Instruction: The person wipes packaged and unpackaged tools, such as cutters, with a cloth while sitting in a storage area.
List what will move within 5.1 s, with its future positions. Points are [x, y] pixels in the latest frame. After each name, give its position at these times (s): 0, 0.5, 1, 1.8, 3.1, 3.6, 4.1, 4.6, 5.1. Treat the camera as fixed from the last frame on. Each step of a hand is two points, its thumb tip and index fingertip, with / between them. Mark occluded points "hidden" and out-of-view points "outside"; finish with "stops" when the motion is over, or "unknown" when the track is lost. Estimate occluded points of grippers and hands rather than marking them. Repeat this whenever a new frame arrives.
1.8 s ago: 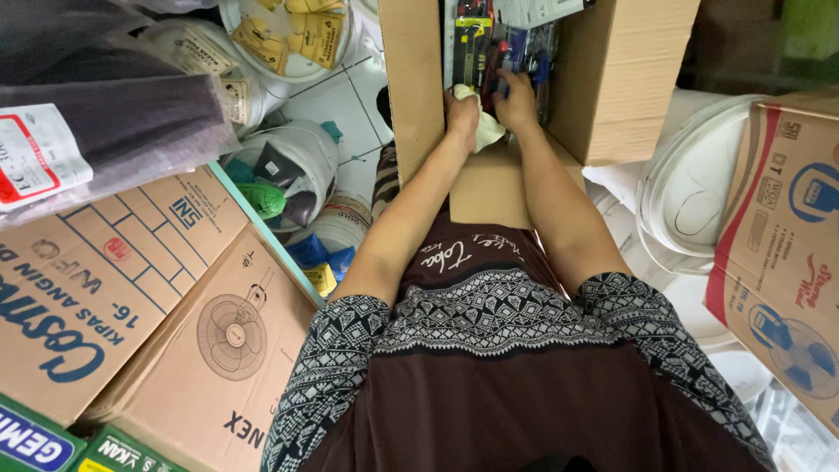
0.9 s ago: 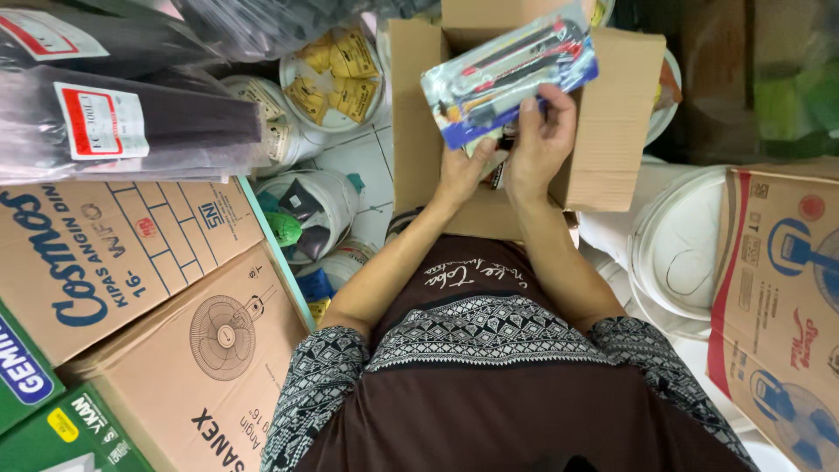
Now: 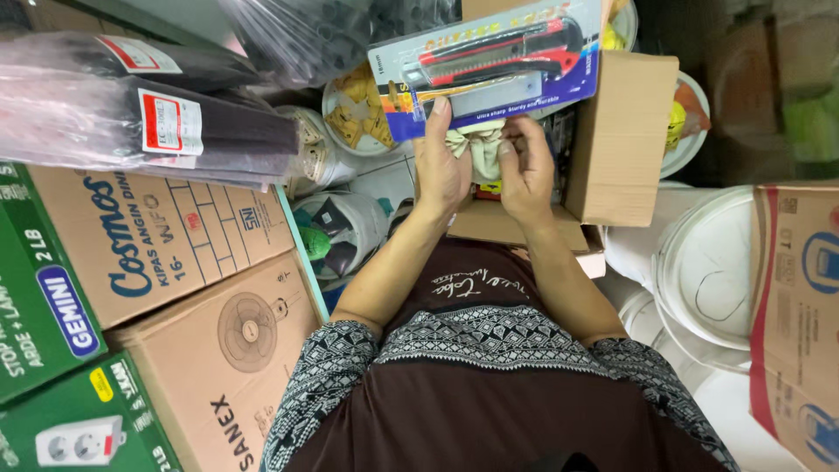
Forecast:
pale yellow cloth: [482, 148] [421, 189] [283, 133] [339, 139] [365, 109] [355, 122] [332, 116] [357, 144] [358, 136]
red cutter in blue blister pack: [488, 66] [347, 91] [330, 109] [393, 133] [340, 171] [332, 163] [323, 143] [318, 148] [275, 112]
left hand: [437, 105]/[450, 84] [314, 112]/[322, 95] [327, 128]/[338, 111] [363, 118]/[414, 112] [292, 140]/[373, 147] [279, 124]/[357, 132] [299, 159]/[333, 109] [266, 124]/[323, 89] [216, 98]/[264, 51]
right hand: [502, 142]/[508, 116] [441, 181]/[438, 168] [292, 152]/[277, 109] [340, 120]/[330, 98] [352, 108]/[352, 80] [358, 126]/[366, 94] [322, 125]/[323, 97] [342, 128]/[346, 109] [354, 139]/[344, 111]

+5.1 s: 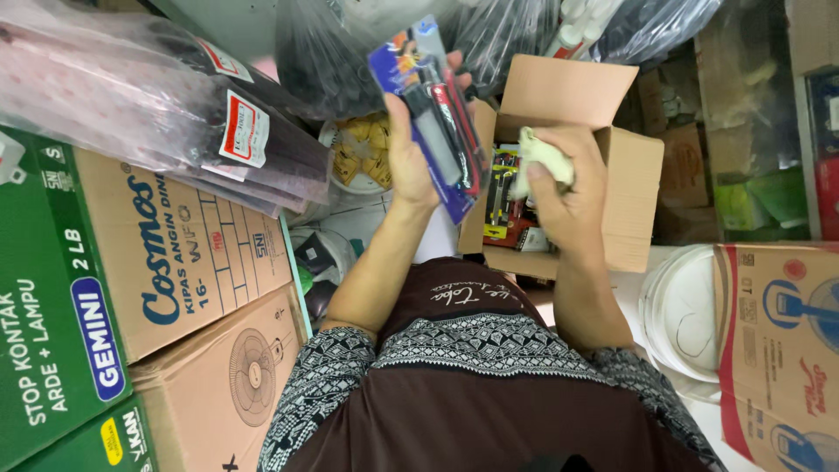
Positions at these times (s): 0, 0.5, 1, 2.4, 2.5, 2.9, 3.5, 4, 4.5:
pale yellow cloth: [541, 160] [495, 213] [486, 228] [498, 247] [498, 248] [499, 248] [501, 247] [515, 241] [562, 215]
red cutter in blue blister pack: [433, 121] [413, 112] [390, 113] [453, 124] [450, 132] [450, 135] [446, 136] [463, 139] [529, 171]
left hand: [383, 94]/[441, 62] [372, 109]/[389, 54] [329, 98]/[371, 48] [388, 89]/[422, 5] [387, 87]/[427, 28] [400, 92]/[428, 62] [386, 82]/[418, 44] [409, 84]/[446, 51] [516, 117]/[556, 104]
right hand: [533, 162]/[538, 134] [482, 207]/[477, 183] [478, 218]/[465, 194] [500, 210]/[488, 194] [499, 212]/[485, 196] [498, 210]/[486, 194] [501, 213]/[486, 206] [505, 219]/[497, 194] [527, 215]/[533, 175]

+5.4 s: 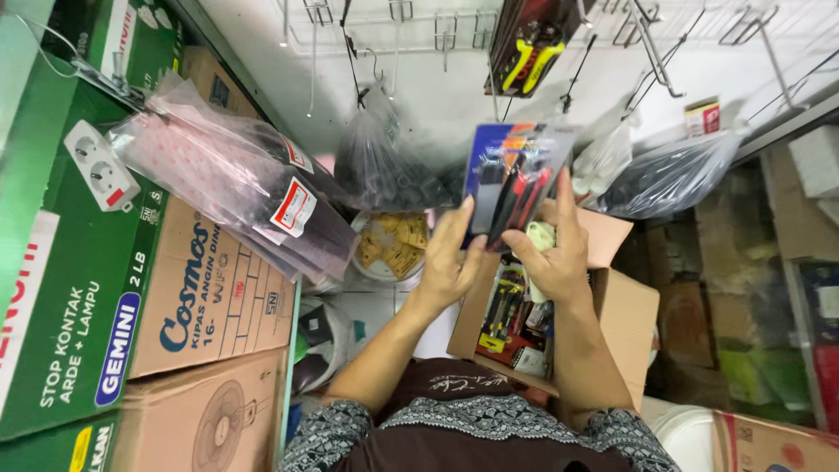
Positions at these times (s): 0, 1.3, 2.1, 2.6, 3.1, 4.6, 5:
pale yellow cloth: [539, 249] [465, 99] [469, 55] [447, 12] [455, 99] [614, 327] [586, 357]
red cutter in blue blister pack: [514, 184] outside outside outside outside hidden hidden
left hand: [483, 237]/[469, 198] [405, 80]/[371, 11] [409, 62]/outside [428, 32]/outside [411, 88]/[384, 22] [578, 293]/[583, 284] [566, 316]/[562, 307]
right hand: [506, 233]/[565, 169] [433, 49]/outside outside outside [452, 66]/[486, 11] [600, 291]/[603, 295] [580, 326]/[580, 322]

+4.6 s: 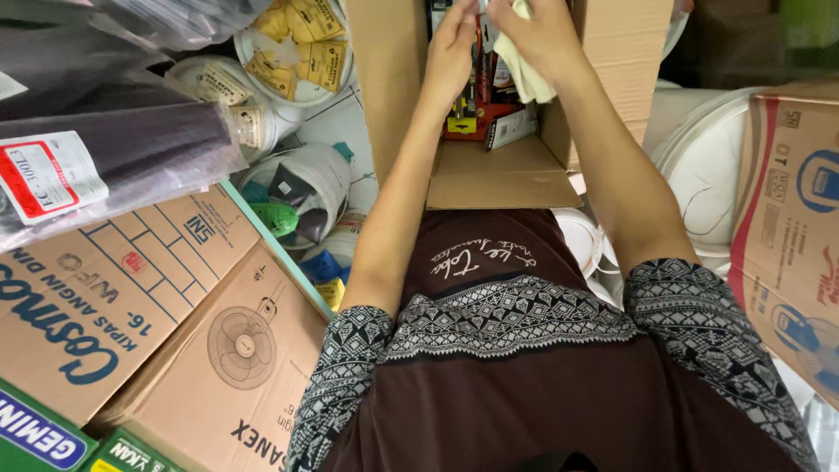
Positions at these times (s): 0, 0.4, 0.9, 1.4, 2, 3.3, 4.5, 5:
pale yellow cloth: [522, 63] [510, 99] [496, 107] [512, 89] [514, 117] [330, 232] [352, 197] [373, 173]
cutter in yellow-black blister pack: [464, 89] [464, 89] [469, 46] [487, 21] [504, 28] [50, 202] [221, 293] [216, 322]
left hand: [470, 16]/outside [476, 49]/[471, 34] [480, 62]/[464, 61] [486, 63]/[453, 44] [454, 60]/[460, 45] [84, 157]/[200, 125] [235, 178]/[354, 174] [244, 168]/[358, 182]
right hand: [490, 9]/[498, 13] [495, 59]/[494, 51] [472, 56]/[485, 34] [497, 44]/[499, 44] [526, 54]/[528, 30] [330, 178]/[314, 170] [330, 165]/[283, 108] [311, 137]/[301, 102]

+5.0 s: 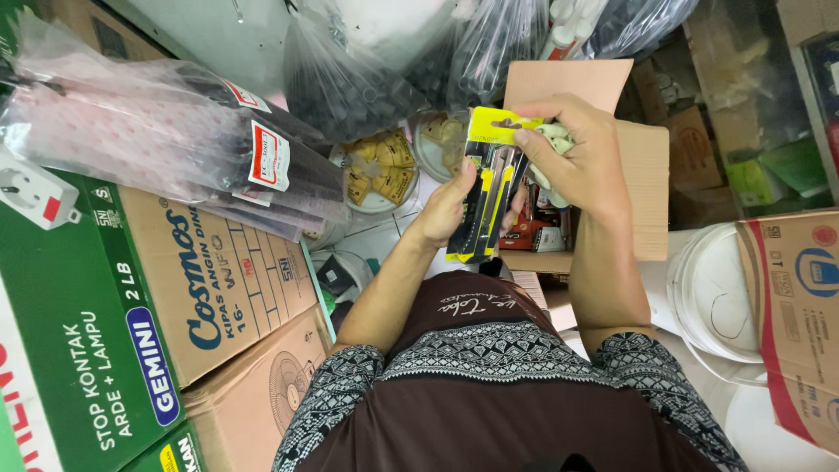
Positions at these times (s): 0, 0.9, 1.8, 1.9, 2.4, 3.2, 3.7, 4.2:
pale yellow cloth: [553, 157] [583, 161] [567, 185] [568, 187] [567, 179] [569, 179] [538, 171] [544, 175]
cutter in yellow-black blister pack: [492, 185] [540, 111] [525, 133] [523, 133] [532, 128] [518, 162] [495, 152] [500, 162]
left hand: [461, 159]/[518, 188] [443, 143]/[451, 144] [433, 157]/[435, 150] [432, 155]/[436, 147] [442, 149]/[449, 150] [469, 175]/[509, 188] [450, 150]/[511, 171] [454, 151]/[518, 177]
right hand: [520, 134]/[523, 112] [623, 88]/[638, 57] [603, 116]/[610, 85] [602, 116]/[611, 81] [612, 112]/[627, 86] [584, 116]/[583, 103] [531, 129]/[559, 76] [536, 132]/[554, 84]

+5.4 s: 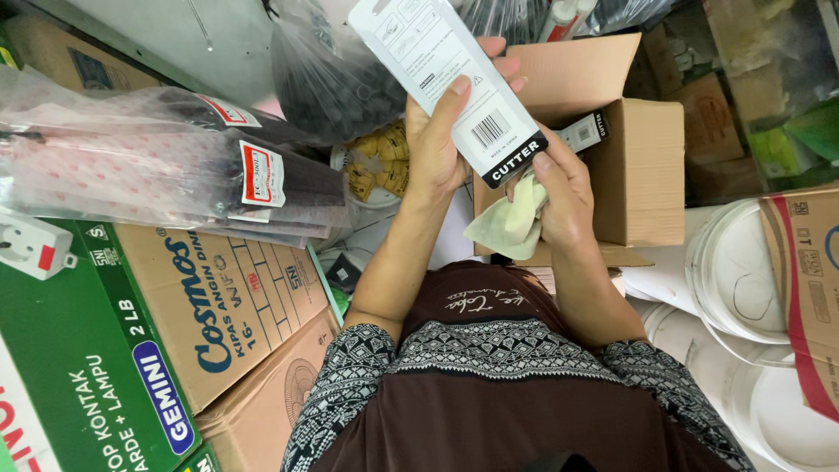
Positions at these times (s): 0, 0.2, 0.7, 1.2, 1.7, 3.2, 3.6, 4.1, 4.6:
pale yellow cloth: [511, 220] [513, 216] [518, 192] [575, 84] [525, 105] [491, 124] [461, 195] [499, 131] [508, 180]
cutter in yellow-black blister pack: [448, 81] [448, 81] [454, 77] [487, 126] [491, 160] [479, 134] [443, 118] [461, 125] [407, 108]
left hand: [462, 77]/[480, 49] [465, 81]/[482, 53] [463, 91]/[420, 34] [461, 139]/[516, 128] [480, 163]/[522, 156] [481, 130]/[485, 96] [408, 97]/[467, 91] [427, 99]/[477, 79] [358, 96]/[421, 60]
right hand: [540, 154]/[521, 119] [535, 154]/[521, 125] [504, 169]/[506, 156] [574, 81]/[607, 45] [552, 93]/[534, 87] [498, 146]/[486, 118] [472, 207]/[454, 185] [504, 148]/[489, 115] [530, 166]/[527, 140]

